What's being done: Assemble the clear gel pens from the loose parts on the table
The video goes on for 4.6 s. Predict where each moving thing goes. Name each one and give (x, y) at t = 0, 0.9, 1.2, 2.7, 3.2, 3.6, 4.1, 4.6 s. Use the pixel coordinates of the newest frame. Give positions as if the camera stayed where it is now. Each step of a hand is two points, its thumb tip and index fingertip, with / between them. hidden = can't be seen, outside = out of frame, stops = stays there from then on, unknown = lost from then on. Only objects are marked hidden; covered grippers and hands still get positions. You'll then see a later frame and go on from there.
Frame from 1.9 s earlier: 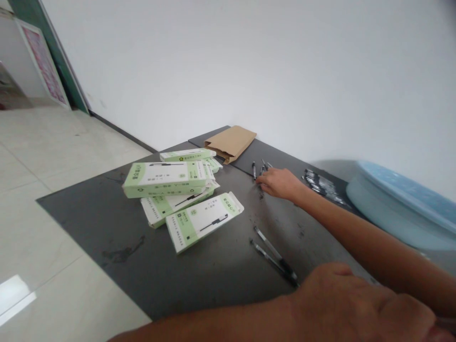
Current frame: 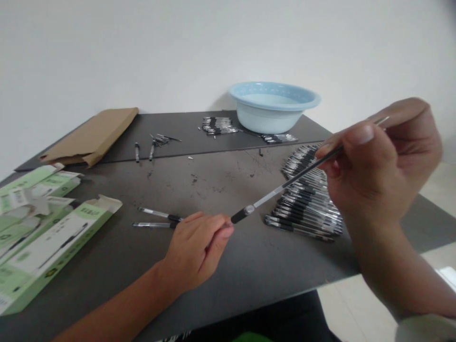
clear pen barrel with black grip: (238, 217) (235, 214) (237, 215) hidden hidden hidden (223, 201) (236, 214)
thin ink refill: (315, 165) (254, 195) hidden hidden hidden hidden hidden hidden
clear pen cap with black clip: hidden hidden hidden (160, 142) (156, 145) (151, 127) (237, 156) hidden
right hand: (347, 117)/(360, 144) (261, 208)/(260, 182) (304, 168)/(275, 161) (161, 141)/(163, 138) (156, 144)/(159, 141) (149, 130)/(156, 128) (237, 155)/(231, 144) unknown

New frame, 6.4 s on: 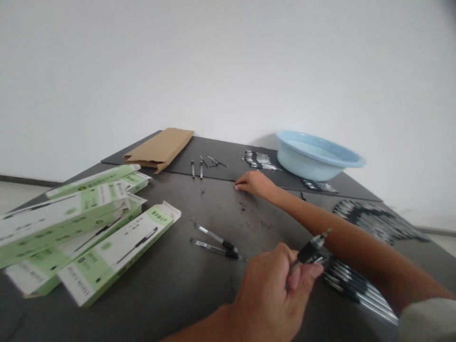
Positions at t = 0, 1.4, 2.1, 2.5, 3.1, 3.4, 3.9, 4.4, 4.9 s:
clear pen barrel with black grip: (305, 255) (289, 245) (306, 270) (308, 277) (309, 277) (309, 277) (309, 276) (310, 271) (310, 268)
clear pen cap with black clip: (318, 259) (313, 258) (329, 292) (331, 299) (333, 300) (334, 300) (332, 297) (338, 298) (341, 300)
silver cone pen tip: (236, 187) (349, 229) (356, 237) (358, 250) (358, 252) (353, 254) (347, 259) (347, 254) (340, 251)
left hand: (314, 271)/(291, 287) (308, 263)/(292, 281) (324, 296)/(314, 309) (327, 302)/(326, 315) (329, 303)/(329, 315) (330, 302)/(327, 314) (330, 303)/(326, 310) (336, 301)/(328, 314) (339, 302)/(317, 311)
right hand: (237, 188)/(237, 185) (357, 227)/(340, 228) (360, 236)/(351, 234) (362, 249)/(349, 243) (361, 251)/(353, 247) (357, 256)/(348, 249) (346, 258)/(341, 254) (354, 268)/(329, 245) (338, 260)/(334, 250)

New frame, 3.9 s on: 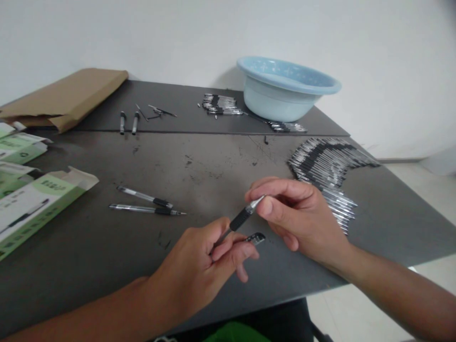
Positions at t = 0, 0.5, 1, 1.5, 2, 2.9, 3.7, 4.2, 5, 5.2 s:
clear pen barrel with black grip: (237, 222) (235, 219) (234, 217) (232, 220) (232, 218) (222, 217) (225, 216) (231, 224) (235, 219) (236, 216)
clear pen cap with black clip: (256, 238) (258, 240) (258, 241) (258, 242) (260, 244) (259, 237) (260, 178) (266, 186) (253, 195) (252, 195)
silver cone pen tip: (256, 203) (252, 198) (246, 196) (244, 201) (244, 199) (232, 195) (235, 192) (243, 205) hidden hidden
left hand: (251, 245)/(249, 250) (254, 243)/(246, 255) (255, 244)/(230, 257) (259, 244)/(227, 256) (258, 247)/(228, 258) (259, 243)/(228, 261) (212, 229)/(210, 280) (219, 239)/(208, 296) (226, 234)/(206, 292) (231, 232)/(219, 273)
right hand: (254, 203)/(250, 198) (253, 215)/(232, 190) (243, 207)/(235, 196) (239, 208)/(241, 200) (239, 208)/(229, 199) (261, 217)/(247, 179) (272, 174)/(259, 165) (275, 183)/(268, 169) (254, 195)/(247, 181) (255, 197)/(242, 186)

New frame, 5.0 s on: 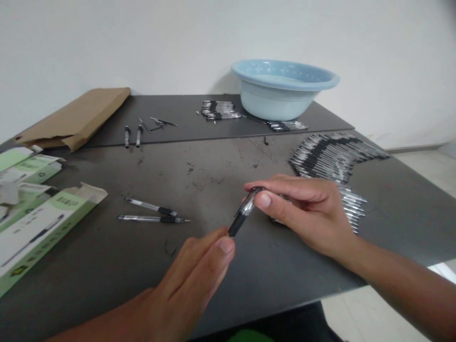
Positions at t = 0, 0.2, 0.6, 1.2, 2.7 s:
clear pen barrel with black grip: (235, 225) (236, 222) (237, 224) (237, 224) (224, 116)
left hand: (228, 240)/(211, 299) (232, 238)/(224, 279) (235, 234)/(229, 270) (234, 234)/(223, 276) (248, 235)/(232, 264)
right hand: (251, 201)/(243, 187) (252, 202)/(239, 192) (253, 205)/(234, 200) (253, 205)/(243, 184) (230, 120)/(232, 117)

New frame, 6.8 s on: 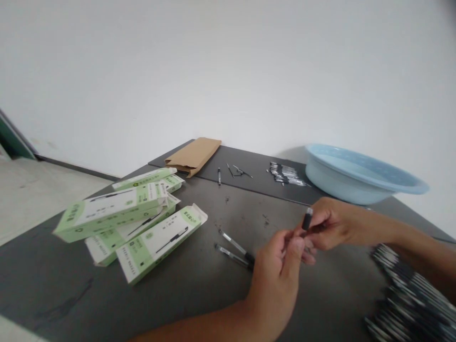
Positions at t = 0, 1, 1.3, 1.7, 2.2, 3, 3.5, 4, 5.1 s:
clear pen barrel with black grip: (306, 222) (312, 226) (314, 227) (324, 248) (340, 272) (354, 299) (359, 299) (371, 308) (351, 276)
thin ink refill: (230, 170) (225, 170) (225, 158) (320, 196) outside outside outside hidden hidden
right hand: (304, 253)/(306, 262) (228, 169)/(231, 166) (228, 162)/(231, 163) (325, 198)/(308, 196) outside outside (448, 295)/(441, 334) outside/(389, 254) (241, 173)/(243, 170)

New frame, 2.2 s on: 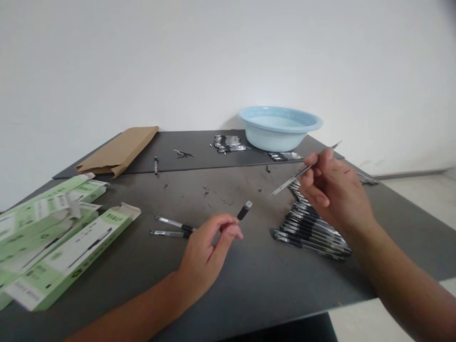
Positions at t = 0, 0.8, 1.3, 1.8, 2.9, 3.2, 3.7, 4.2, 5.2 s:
clear pen barrel with black grip: (242, 213) (252, 227) (255, 226) (258, 229) (251, 213) (250, 208) (245, 207) (240, 206) (233, 202)
thin ink refill: (306, 169) (308, 184) (283, 200) hidden hidden hidden hidden hidden hidden
left hand: (232, 226)/(237, 226) (241, 237)/(248, 241) (243, 238)/(247, 238) (248, 244)/(248, 244) unknown
right hand: (321, 151)/(302, 165) (317, 168)/(302, 187) (275, 202)/(276, 228) (301, 172)/(275, 185) (179, 158)/(181, 154) (180, 159)/(182, 155) (181, 160)/(183, 156) (187, 160)/(188, 156) (183, 162)/(184, 158)

